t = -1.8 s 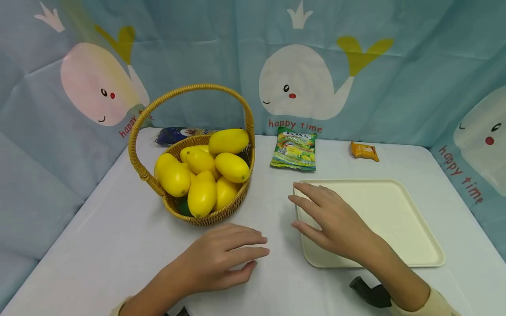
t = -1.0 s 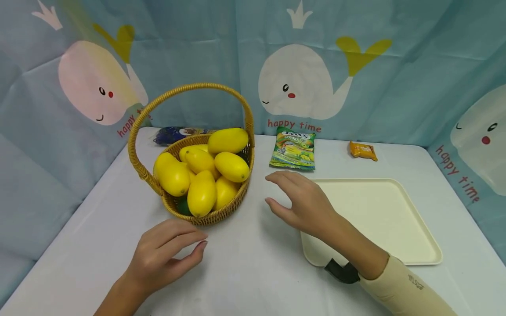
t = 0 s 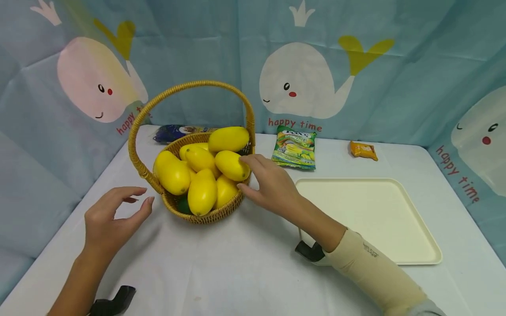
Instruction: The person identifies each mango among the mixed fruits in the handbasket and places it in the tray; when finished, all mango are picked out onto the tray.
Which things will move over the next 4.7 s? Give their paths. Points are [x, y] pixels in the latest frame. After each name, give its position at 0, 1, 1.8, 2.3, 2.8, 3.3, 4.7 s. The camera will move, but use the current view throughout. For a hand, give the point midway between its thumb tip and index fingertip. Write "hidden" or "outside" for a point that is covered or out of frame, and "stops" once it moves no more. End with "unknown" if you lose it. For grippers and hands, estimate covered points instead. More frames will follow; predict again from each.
yellow mango: [232, 165] [230, 164] [239, 156] [252, 148] [275, 144] [297, 152] [308, 184]
left hand: [139, 198] [152, 186] stops
right hand: [233, 173] [228, 168] [238, 155] [253, 149] [278, 138] [300, 134] [308, 166]

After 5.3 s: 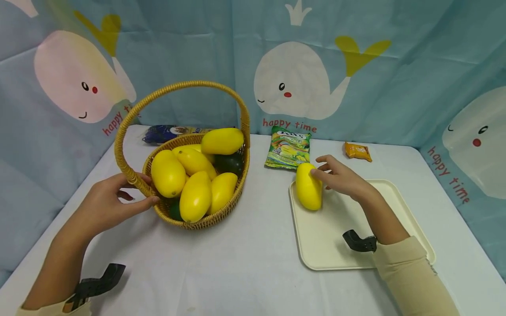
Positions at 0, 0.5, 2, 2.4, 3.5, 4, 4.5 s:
yellow mango: [222, 141] [222, 141] [222, 141] [221, 142] [219, 144] [216, 144] [218, 160]
right hand: [309, 167] [311, 161] [221, 146] [220, 143] [219, 145] [212, 146] [210, 149]

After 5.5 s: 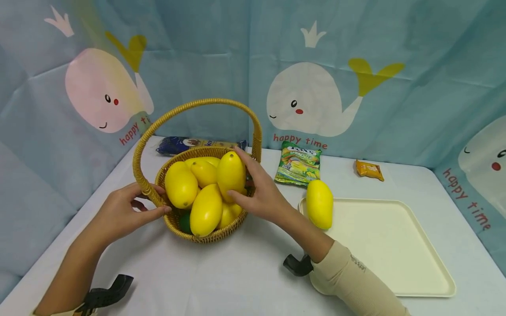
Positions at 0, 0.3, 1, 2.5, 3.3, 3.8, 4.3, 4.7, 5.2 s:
yellow mango: [231, 176] [236, 176] [250, 183] [344, 181] [351, 199] [344, 204] stops
right hand: [225, 171] [232, 169] [248, 176] [345, 175] [347, 190] [339, 194] [335, 194] [338, 192] [334, 191]

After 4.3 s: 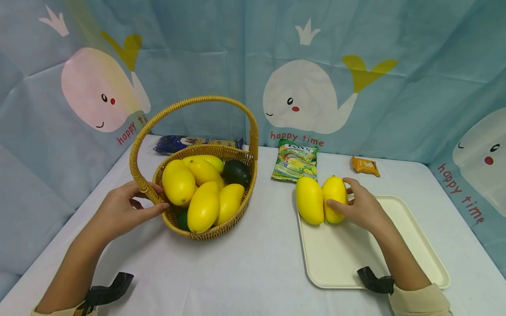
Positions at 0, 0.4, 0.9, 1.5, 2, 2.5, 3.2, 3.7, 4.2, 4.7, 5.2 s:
yellow mango: [203, 207] [203, 207] [203, 207] [203, 207] [203, 207] [203, 207] [200, 209] [200, 207] [203, 203] [211, 192] [225, 183]
right hand: [332, 191] [335, 189] [331, 187] [297, 187] [245, 198] [216, 202] [198, 205] [200, 206] [203, 204] [212, 194] [224, 187]

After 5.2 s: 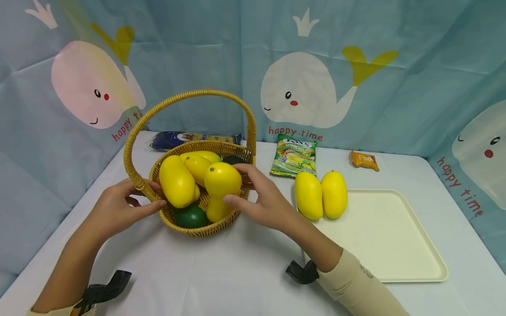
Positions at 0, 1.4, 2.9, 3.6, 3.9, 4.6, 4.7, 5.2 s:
yellow mango: [223, 180] [275, 169] [346, 168] [365, 171] [368, 181] [361, 198] stops
right hand: [222, 184] [280, 163] [355, 160] [374, 163] [373, 171] [364, 185] stops

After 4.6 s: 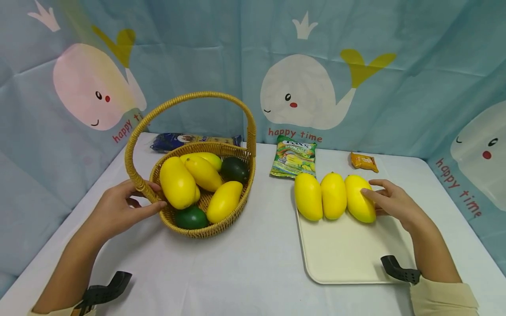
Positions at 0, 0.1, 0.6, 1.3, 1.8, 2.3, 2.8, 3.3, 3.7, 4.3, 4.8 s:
right hand: [364, 186] [364, 187] [364, 187] [361, 184] [366, 179] [342, 169] [288, 171] [240, 174] [207, 174] [196, 172] [195, 170]

